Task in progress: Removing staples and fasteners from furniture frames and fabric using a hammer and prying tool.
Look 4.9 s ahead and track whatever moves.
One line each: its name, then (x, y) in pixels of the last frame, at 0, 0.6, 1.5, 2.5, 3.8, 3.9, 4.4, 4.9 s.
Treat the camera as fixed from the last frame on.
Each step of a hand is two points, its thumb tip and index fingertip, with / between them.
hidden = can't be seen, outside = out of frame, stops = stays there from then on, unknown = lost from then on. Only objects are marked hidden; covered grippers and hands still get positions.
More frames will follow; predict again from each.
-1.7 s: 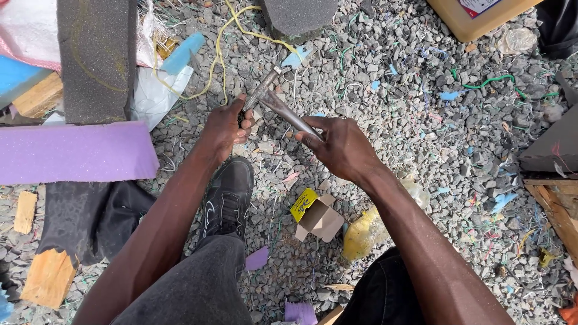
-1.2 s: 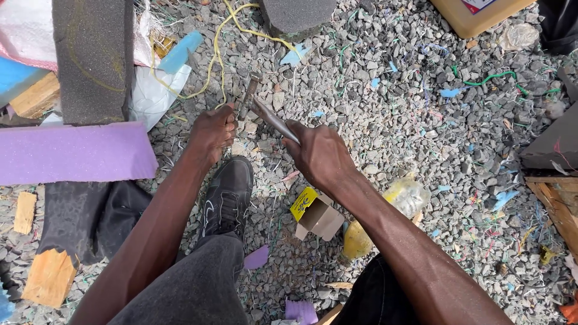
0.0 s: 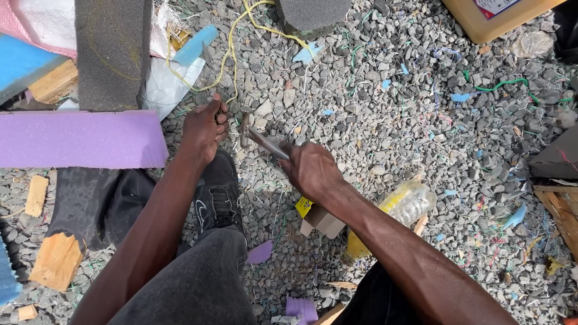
metal T-head hammer: (272, 147) (263, 145) (270, 150) (285, 114) (319, 124) (315, 130) (338, 107) (325, 114)
handful of small dark nails: hidden (217, 114) (211, 118) (235, 124) (240, 116) (238, 117) hidden hidden
left hand: (211, 97)/(226, 110) (211, 98)/(226, 110) (207, 102)/(222, 114) (229, 103)/(246, 122) (245, 96)/(247, 110) (241, 95)/(243, 110) (234, 93)/(229, 120) (234, 96)/(232, 120)
right hand: (286, 159)/(288, 157) (275, 162)/(276, 152) (285, 167)/(285, 157) (297, 136)/(298, 123) (325, 140)/(326, 129) (320, 146)/(323, 135) (343, 127)/(347, 116) (331, 131)/(335, 122)

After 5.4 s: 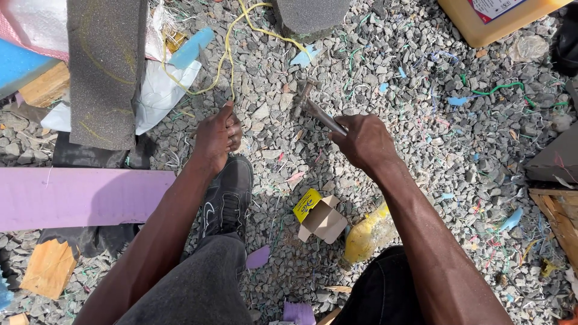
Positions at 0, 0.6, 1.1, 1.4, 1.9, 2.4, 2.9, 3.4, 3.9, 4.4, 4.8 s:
metal T-head hammer: (328, 120) (305, 108) (282, 120) (270, 122) (308, 101) (355, 129) stops
handful of small dark nails: hidden (231, 125) (232, 121) (234, 117) (237, 110) (261, 84) (279, 86) (284, 82) (265, 97) (267, 114) hidden
left hand: (230, 103)/(232, 124) (228, 104)/(241, 120) (228, 104)/(244, 121) (225, 106)/(235, 119) (236, 91)/(239, 109) (247, 47)/(268, 79) (267, 52)/(302, 67) (186, 30)/outside (249, 62)/(266, 59) (261, 87)/(275, 95) (310, 124)/(300, 158)
right hand: (332, 135)/(336, 125) (318, 131)/(320, 122) (293, 138)/(293, 126) (279, 145)/(285, 138) (314, 127)/(316, 124) (310, 76)/(280, 74) (279, 68)/(252, 55) (305, 51)/(273, 47) outside (340, 30)/(262, 56) (337, 153)/(333, 148)

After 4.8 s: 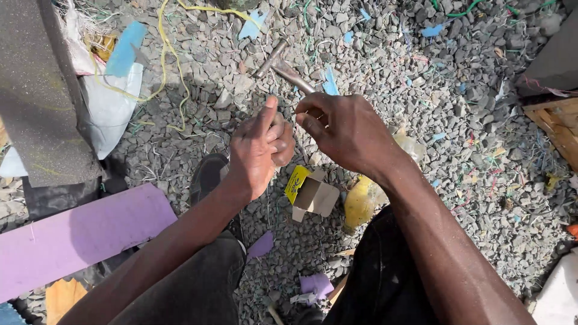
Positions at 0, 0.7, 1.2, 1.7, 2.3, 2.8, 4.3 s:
handful of small dark nails: hidden hidden hidden (270, 131) (284, 127) hidden hidden
small yellow cardboard box: (311, 193) (311, 193) (315, 191) (289, 154) (295, 144) (300, 120) (253, 115)
left hand: (268, 100)/(268, 139) (335, 164)/(320, 198) (309, 139)/(303, 180) (255, 87)/(277, 126) (265, 106)/(310, 118) (310, 122)/(327, 93) (262, 135)/(245, 115)
right hand: (304, 124)/(299, 119) (336, 137)/(327, 130) (303, 183)/(305, 179) (273, 147)/(295, 163) (276, 137)/(295, 151) (285, 131)/(299, 141) (313, 99)/(317, 101)

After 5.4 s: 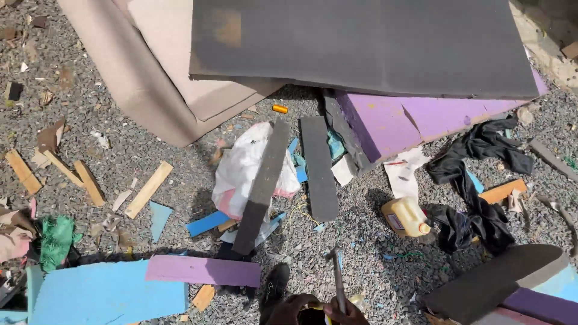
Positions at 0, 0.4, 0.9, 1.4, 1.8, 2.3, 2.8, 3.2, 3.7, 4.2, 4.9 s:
metal T-head hammer: (339, 280) (332, 247) (350, 215) (287, 91) (195, 40) (176, 20) (177, 19) outside outside outside (203, 3)
small yellow cardboard box: (312, 316) (290, 279) (266, 192) (202, 115) (171, 78) (152, 44) (161, 43) (162, 32) (167, 27) stops
large dark gray foam sheet: (361, 47) (361, 47) (361, 47) (361, 47) (361, 47) (361, 47) outside outside outside outside (414, 73)
left hand: (322, 321)/(317, 297) (296, 294)/(295, 266) (273, 205)/(262, 189) (212, 123)/(196, 117) (180, 86)/(169, 78) (160, 48)/(153, 45) (168, 49)/(160, 44) (169, 36)/(161, 32) (193, 58)/(168, 53) (209, 115)/(209, 88) (198, 97)/(203, 112)
right hand: (324, 309)/(336, 313) (321, 257)/(316, 263) (364, 233)/(342, 229) (284, 118)/(292, 128) (203, 68)/(210, 76) (183, 34)/(190, 42) (183, 40)/(186, 44) (190, 3)/(189, 12) outside outside (198, 50)/(200, 65)

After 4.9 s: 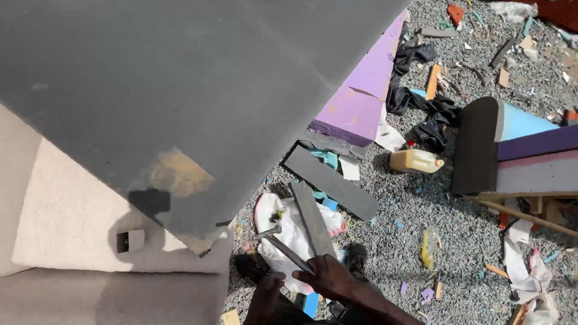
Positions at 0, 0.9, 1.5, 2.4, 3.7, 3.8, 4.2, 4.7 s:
metal T-head hammer: (289, 253) (466, 235) (547, 207) outside outside outside outside outside
left hand: (278, 278)/(286, 279) (436, 212)/(429, 213) (505, 189)/(502, 190) outside outside outside outside outside
right hand: (292, 273)/(313, 283) (450, 291)/(445, 284) (492, 273)/(488, 273) outside outside outside outside outside

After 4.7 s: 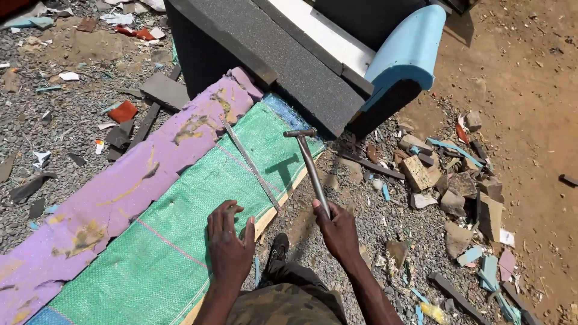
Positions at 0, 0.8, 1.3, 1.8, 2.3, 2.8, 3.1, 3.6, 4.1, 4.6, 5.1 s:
metal T-head hammer: (314, 179) (323, 99) (327, 105) stops
long thin metal blade: (252, 166) (252, 166) (251, 152) (237, 182) (222, 215) (220, 229) (225, 219) (245, 227) (270, 157) (298, 131) (283, 107)
left hand: (250, 221)/(241, 209) (260, 208)/(251, 202) (262, 198)/(255, 195) (264, 193)/(257, 188) (136, 296)/(129, 295) (150, 285)/(145, 286) (151, 287)/(146, 290) (153, 286)/(145, 289) (145, 290)/(143, 291) (259, 202)/(239, 204) (265, 136)/(263, 136)
right hand: (315, 205)/(315, 215) (330, 123)/(330, 123) (265, 179)/(276, 180) unknown

